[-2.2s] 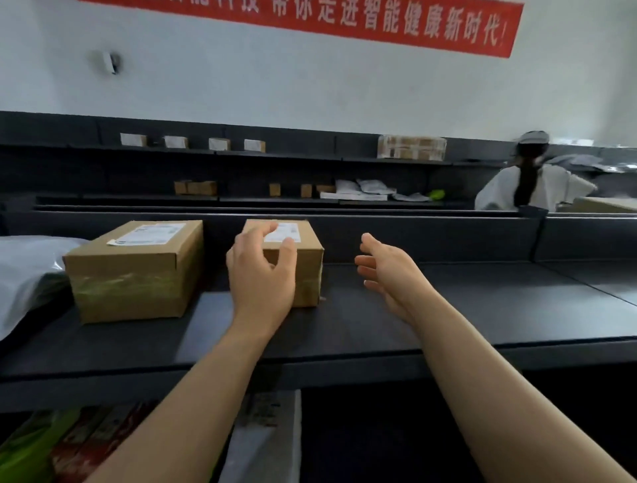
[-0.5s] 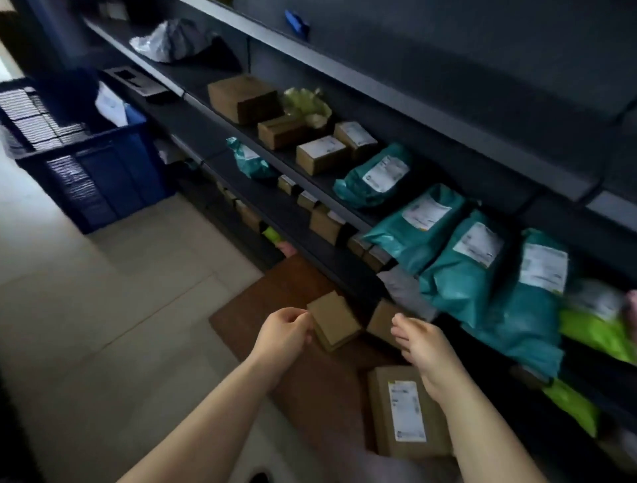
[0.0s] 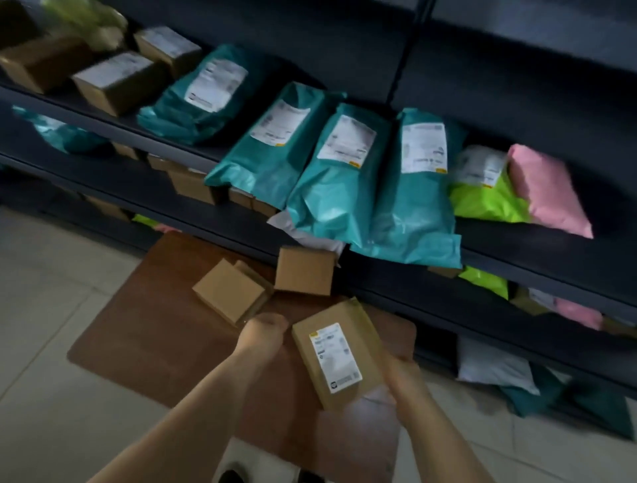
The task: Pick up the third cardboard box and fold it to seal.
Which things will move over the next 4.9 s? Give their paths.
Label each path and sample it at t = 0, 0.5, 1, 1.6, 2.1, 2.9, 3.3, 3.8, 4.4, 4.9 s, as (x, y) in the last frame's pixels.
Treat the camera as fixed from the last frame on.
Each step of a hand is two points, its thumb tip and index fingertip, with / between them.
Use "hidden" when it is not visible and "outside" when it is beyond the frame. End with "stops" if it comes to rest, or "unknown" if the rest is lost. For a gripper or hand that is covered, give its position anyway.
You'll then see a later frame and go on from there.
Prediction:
brown cardboard box with white shipping label: (340, 354) (341, 356) (333, 353) (162, 319) outside outside outside outside outside outside
left hand: (286, 321)/(289, 328) (318, 317)/(317, 317) (297, 320)/(303, 322) (68, 297)/(84, 291) outside outside outside outside outside outside

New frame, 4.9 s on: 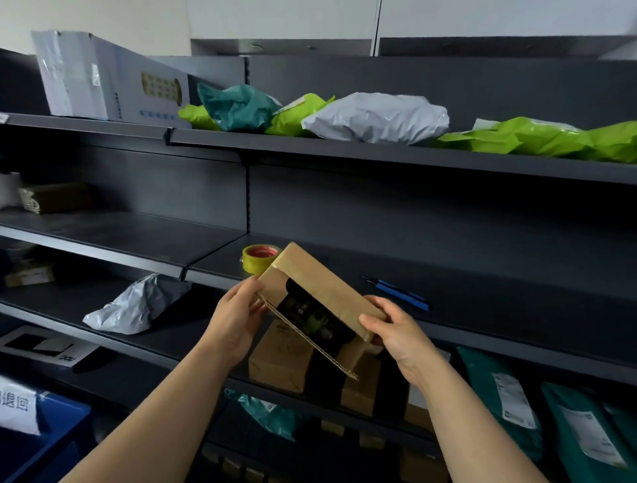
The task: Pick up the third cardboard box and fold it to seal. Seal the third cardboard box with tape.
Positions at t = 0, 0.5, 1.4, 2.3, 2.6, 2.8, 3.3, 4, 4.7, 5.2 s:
brown cardboard box with white shipping label: (318, 309) (330, 281) (330, 258) (322, 250) (320, 247) stops
yellowish packing tape roll: (260, 259) (260, 259) (260, 259) (260, 259) (260, 259) (260, 259) (261, 259) (250, 251) (286, 271) (301, 275)
left hand: (263, 283)/(272, 281) (316, 249)/(276, 240) (303, 222)/(299, 222) (299, 220)/(286, 209) (269, 217)/(263, 212) (229, 224)/(227, 224) (200, 255)/(204, 258) (218, 240)/(224, 249) (249, 254)/(252, 260) (268, 266)/(268, 265)
right hand: (357, 316)/(357, 298) (364, 273)/(361, 269) (366, 230)/(360, 237) (353, 227)/(360, 216) (314, 218)/(318, 204) (269, 225)/(263, 219) (256, 260)/(253, 256) (261, 246)/(251, 238) (301, 261)/(290, 253) (319, 260)/(307, 256)

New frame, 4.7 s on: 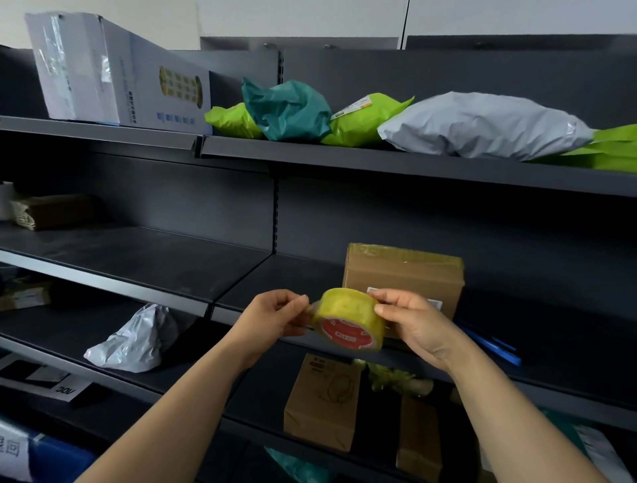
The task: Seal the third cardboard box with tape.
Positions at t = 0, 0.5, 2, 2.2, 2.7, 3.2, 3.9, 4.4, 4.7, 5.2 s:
yellowish packing tape roll: (349, 319) (370, 323) (388, 323) (392, 327) (412, 243) (398, 239) (407, 242) stops
left hand: (307, 301)/(309, 308) (332, 316)/(331, 314) (341, 310)/(334, 304) (340, 311)/(341, 312) (355, 231)/(355, 239) (351, 234)/(348, 237) (340, 242)/(337, 244) (342, 256)/(340, 259) (343, 250)/(342, 253) (345, 260)/(346, 261)
right hand: (374, 309)/(360, 300) (398, 308)/(378, 302) (408, 304)/(392, 302) (393, 328)/(389, 305) (418, 263)/(424, 228) (412, 245)/(417, 212) (418, 240)/(420, 215) (417, 235)/(421, 214) (421, 237)/(425, 214) (421, 242)/(423, 218)

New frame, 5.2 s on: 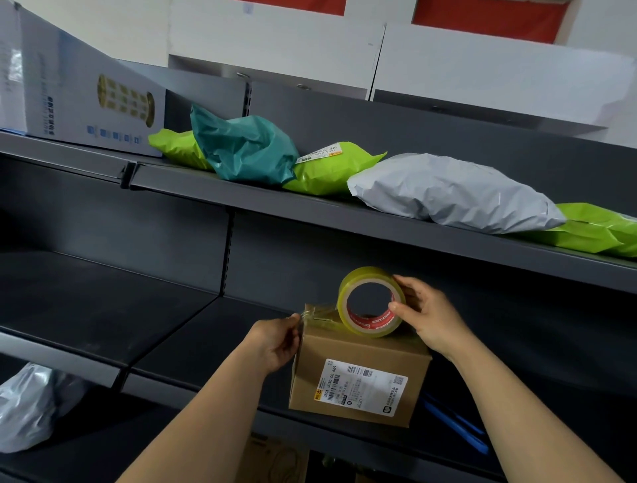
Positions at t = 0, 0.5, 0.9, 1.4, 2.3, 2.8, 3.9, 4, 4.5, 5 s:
brown cardboard box with white shipping label: (359, 367) (359, 367) (359, 367) (364, 369) (369, 370) stops
yellowish packing tape roll: (370, 302) (370, 303) (371, 302) (371, 301) (432, 316) (468, 357) (465, 371) (463, 375) (457, 378) (454, 381)
left hand: (301, 318)/(302, 321) (300, 315)/(306, 324) (296, 331)/(292, 312) (335, 359)/(314, 298) (325, 362)/(319, 305) (317, 363)/(317, 306) (319, 364)/(318, 306) (321, 366)/(318, 306) (342, 338)/(326, 295) (351, 326)/(345, 308)
right hand: (387, 306)/(389, 278) (387, 308)/(389, 277) (387, 310)/(390, 275) (384, 312)/(389, 273) (449, 312)/(435, 282) (474, 336)/(463, 325) (471, 348)/(462, 331) (469, 352)/(461, 334) (464, 355)/(457, 341) (461, 359)/(455, 344)

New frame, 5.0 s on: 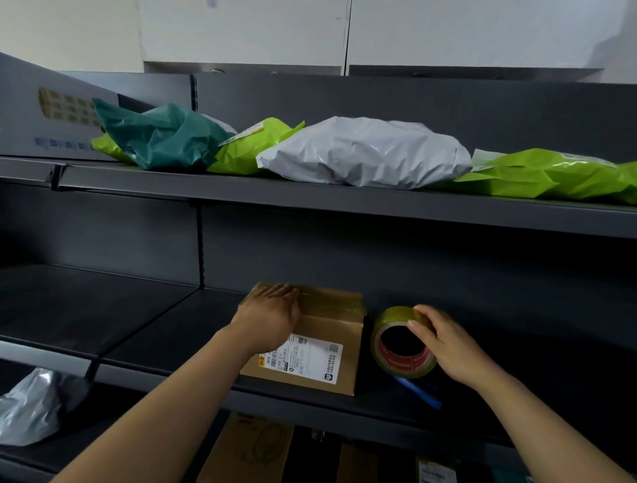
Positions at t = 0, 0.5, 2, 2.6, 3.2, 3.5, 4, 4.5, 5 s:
brown cardboard box with white shipping label: (302, 340) (305, 337) (304, 327) (230, 320) (197, 318) (193, 321) (201, 327) (202, 330) (219, 326)
yellowish packing tape roll: (404, 343) (408, 340) (392, 298) (347, 296) (310, 316) (290, 327) (282, 325) (287, 327) (300, 331)
left hand: (297, 299)/(297, 283) (328, 302)/(323, 288) (329, 324)/(329, 247) (226, 307)/(241, 245) (170, 302)/(195, 252) (166, 295)/(187, 252) (179, 256)/(201, 248) (226, 269)/(240, 256) (258, 311)/(273, 253)
right hand: (408, 320)/(408, 307) (412, 318)/(414, 302) (396, 286)/(406, 272) (348, 286)/(348, 265) (301, 304)/(304, 290) (289, 310)/(289, 301) (276, 308)/(280, 296) (276, 309)/(280, 298) (292, 316)/(294, 301)

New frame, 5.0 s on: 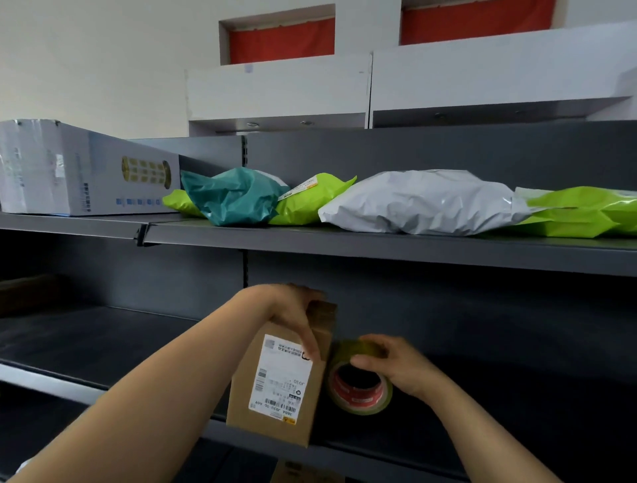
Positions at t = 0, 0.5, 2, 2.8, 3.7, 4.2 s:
brown cardboard box with white shipping label: (282, 371) (337, 367) (297, 374) (296, 381) (308, 379) (337, 370)
yellowish packing tape roll: (359, 377) (409, 330) (410, 364) (396, 385) (399, 390) (441, 369)
left hand: (321, 357)/(327, 297) (342, 348)/(332, 282) (255, 363)/(266, 317) (259, 331)/(264, 321) (359, 383)/(364, 332) (400, 374)/(391, 308)
right hand: (350, 361)/(350, 346) (422, 325)/(418, 307) (402, 343)/(401, 336) (384, 359)/(382, 356) (383, 365)/(384, 355) (451, 356)/(454, 348)

